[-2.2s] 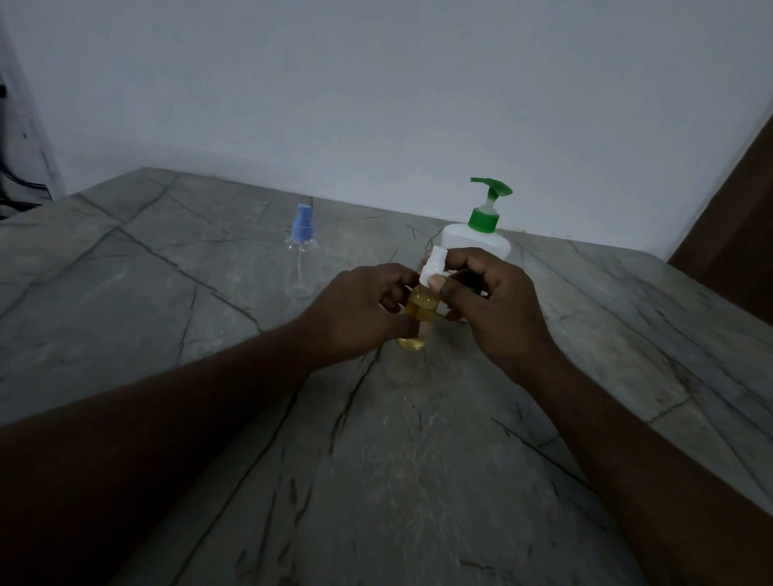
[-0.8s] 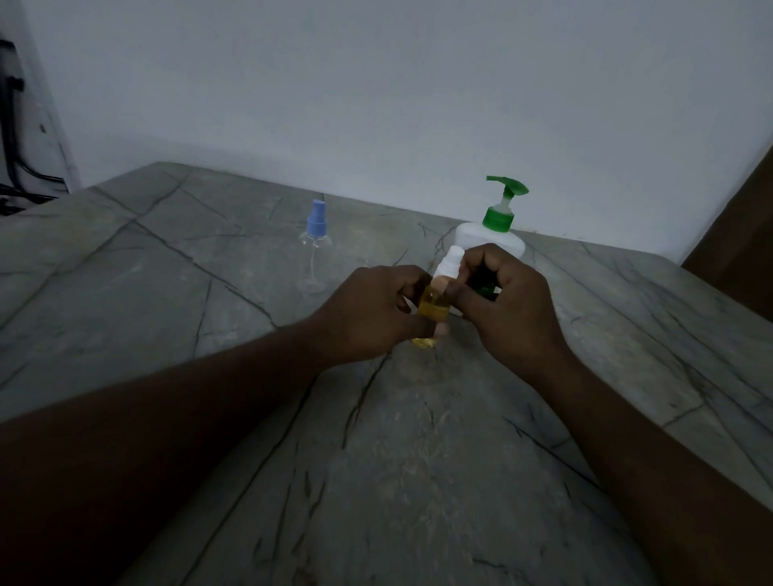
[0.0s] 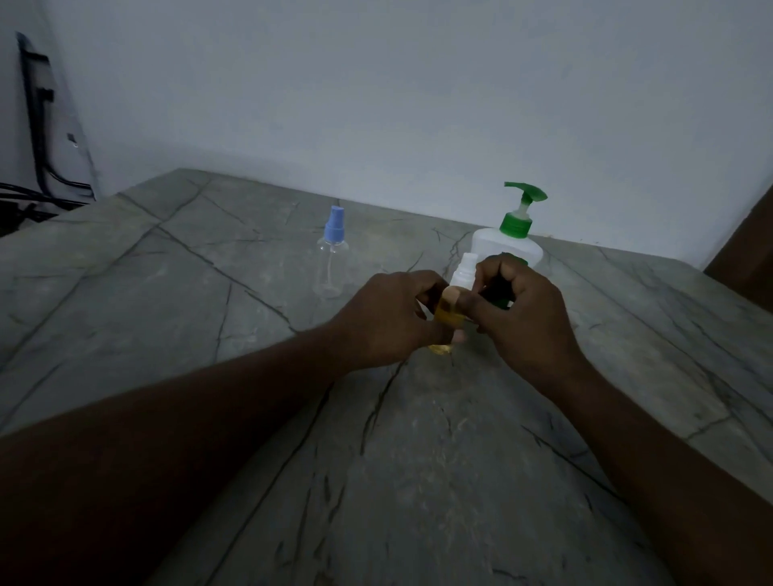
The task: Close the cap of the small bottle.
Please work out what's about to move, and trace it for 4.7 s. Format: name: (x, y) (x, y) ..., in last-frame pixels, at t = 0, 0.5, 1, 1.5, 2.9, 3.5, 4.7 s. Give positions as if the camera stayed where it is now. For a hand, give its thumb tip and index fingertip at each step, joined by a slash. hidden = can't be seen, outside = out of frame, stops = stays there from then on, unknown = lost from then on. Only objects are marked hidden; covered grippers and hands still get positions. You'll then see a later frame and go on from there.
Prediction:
left hand: (461, 331)/(454, 301) (462, 330)/(455, 298) (463, 330)/(454, 301) (463, 329)/(454, 299) (463, 329)/(455, 302) (459, 328)/(457, 299) (473, 320)/(463, 285)
right hand: (450, 291)/(469, 287) (451, 291)/(465, 272) (465, 283)/(464, 268) (458, 283)/(473, 280) (454, 290)/(469, 272) (453, 289)/(470, 272) (450, 292)/(458, 265)

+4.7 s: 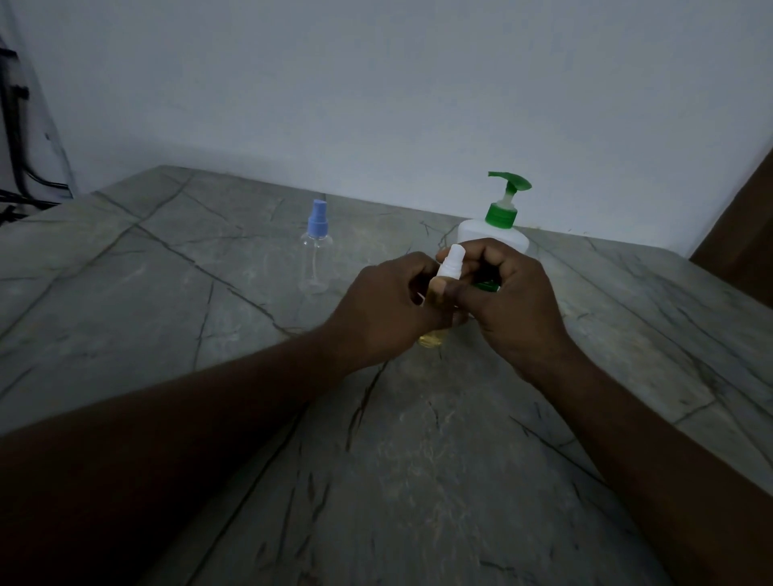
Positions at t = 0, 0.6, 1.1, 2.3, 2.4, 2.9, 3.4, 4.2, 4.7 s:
left hand: (459, 312)/(449, 277) (461, 314)/(446, 249) (449, 316)/(440, 245) (461, 318)/(440, 248) (455, 316)/(440, 243) (453, 309)/(437, 240) (453, 312)/(439, 247) (457, 318)/(437, 265) (449, 313)/(447, 294)

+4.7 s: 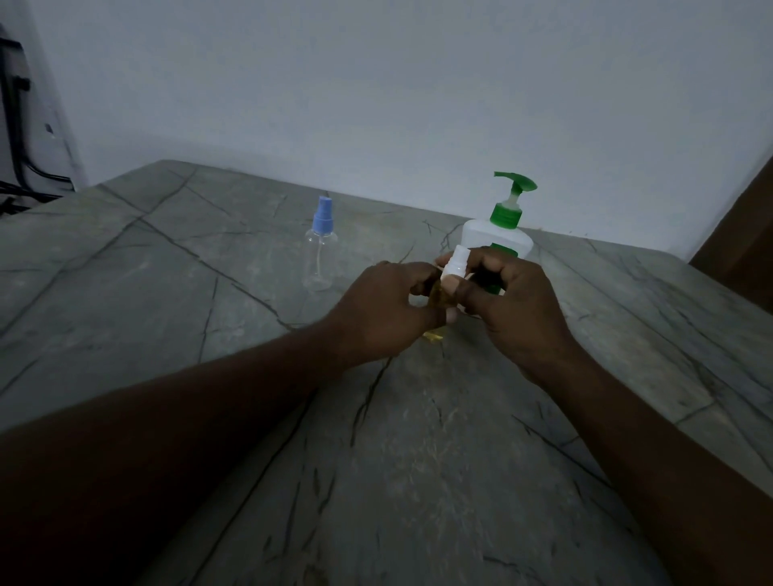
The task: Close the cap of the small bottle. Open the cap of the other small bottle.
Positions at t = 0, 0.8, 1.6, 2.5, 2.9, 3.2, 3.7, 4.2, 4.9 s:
small yellow spray bottle with white cap: (444, 297) (442, 294) (411, 277) (363, 233) stops
small clear plastic bottle: (320, 259) (320, 259) (320, 259) (342, 268) (394, 280) (414, 289) stops
blue spray cap with dip tube: (324, 216) (324, 216) (324, 216) (358, 237) (402, 249) (419, 251) stops
left hand: (453, 311)/(450, 292) (454, 312)/(432, 286) (351, 235)/(295, 199) (374, 289)/(359, 266) (424, 313)/(391, 286) (430, 318)/(415, 290) (429, 320)/(416, 296) stops
right hand: (449, 278)/(452, 257) (440, 278)/(450, 266) (393, 299)/(417, 265) (373, 271)/(377, 252) (403, 268)/(412, 267) (397, 255)/(428, 266) (406, 259)/(417, 238) (407, 259)/(430, 240) (420, 261)/(434, 231)

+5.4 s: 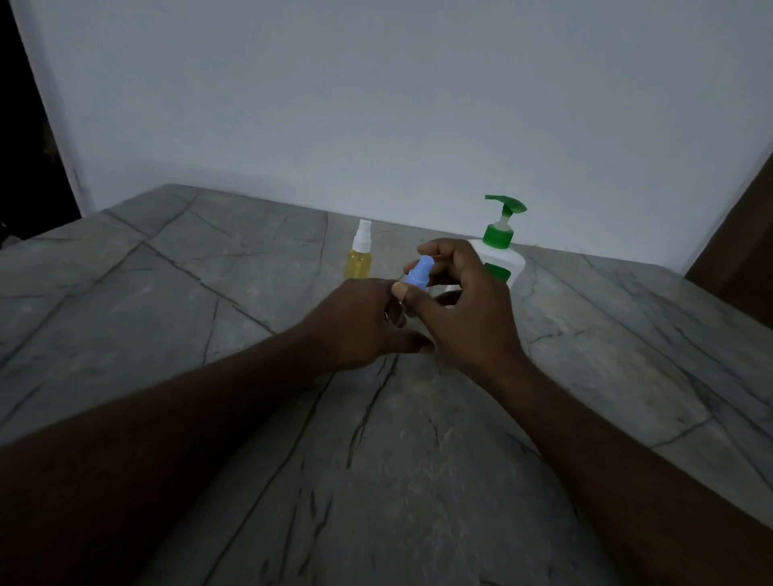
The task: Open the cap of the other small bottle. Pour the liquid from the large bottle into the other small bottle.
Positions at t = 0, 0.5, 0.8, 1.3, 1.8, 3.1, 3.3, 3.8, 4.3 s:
small clear plastic bottle: (403, 318) (408, 311) (403, 308) (393, 301) (392, 301) (456, 218) (454, 215) (462, 212) (448, 211)
blue spray cap with dip tube: (420, 273) (494, 229) (509, 227) (419, 305) (427, 312) stops
white Dettol bottle with green pump: (498, 269) (498, 269) (498, 269) (498, 269) (498, 269) (487, 260) (489, 258) (484, 262) (483, 262)
left hand: (429, 342)/(414, 314) (434, 342)/(405, 320) (431, 333)/(400, 312) (417, 320)/(390, 291) (417, 322)/(390, 280) (462, 218)/(453, 210) (459, 208)/(453, 204) (451, 178)/(462, 208) (441, 162)/(458, 220)
right hand: (404, 284)/(420, 255) (479, 230)/(501, 208) (496, 224)/(514, 216) (420, 309)/(421, 294) (435, 289)/(442, 288) (486, 154)/(488, 202) (488, 144)/(478, 200) (461, 156)/(462, 190) (461, 187)/(456, 198)

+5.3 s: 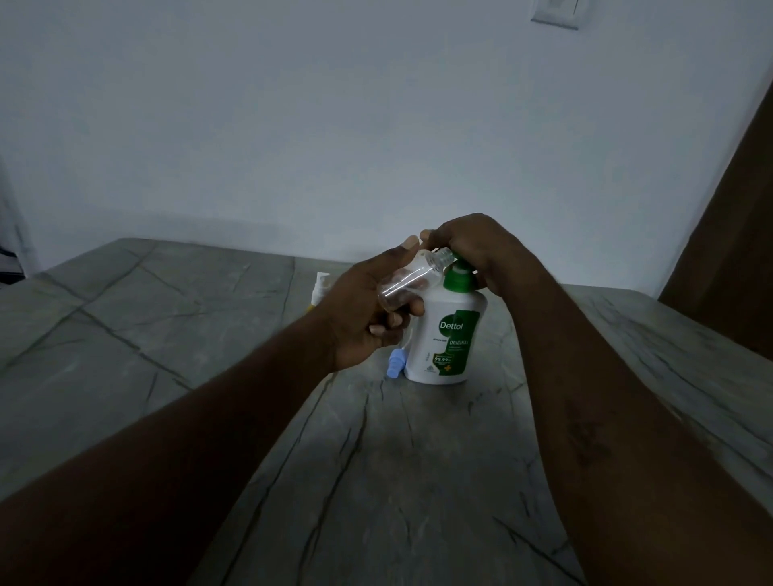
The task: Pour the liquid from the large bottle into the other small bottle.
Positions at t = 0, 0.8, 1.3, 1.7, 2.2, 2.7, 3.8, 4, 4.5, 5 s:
left hand: (416, 245)/(426, 283) (406, 233)/(425, 274) (399, 233)/(426, 277) (404, 235)/(427, 283) (400, 229)/(429, 276) (402, 235)/(423, 281) (397, 226)/(427, 279) stops
right hand: (425, 242)/(422, 252) (430, 240)/(423, 246) (428, 222)/(426, 236) (428, 246)/(420, 250) (426, 212)/(432, 232) (423, 236)/(429, 247) (426, 219)/(433, 239) (426, 214)/(433, 235) (426, 233)/(426, 247) (432, 233)/(429, 240)

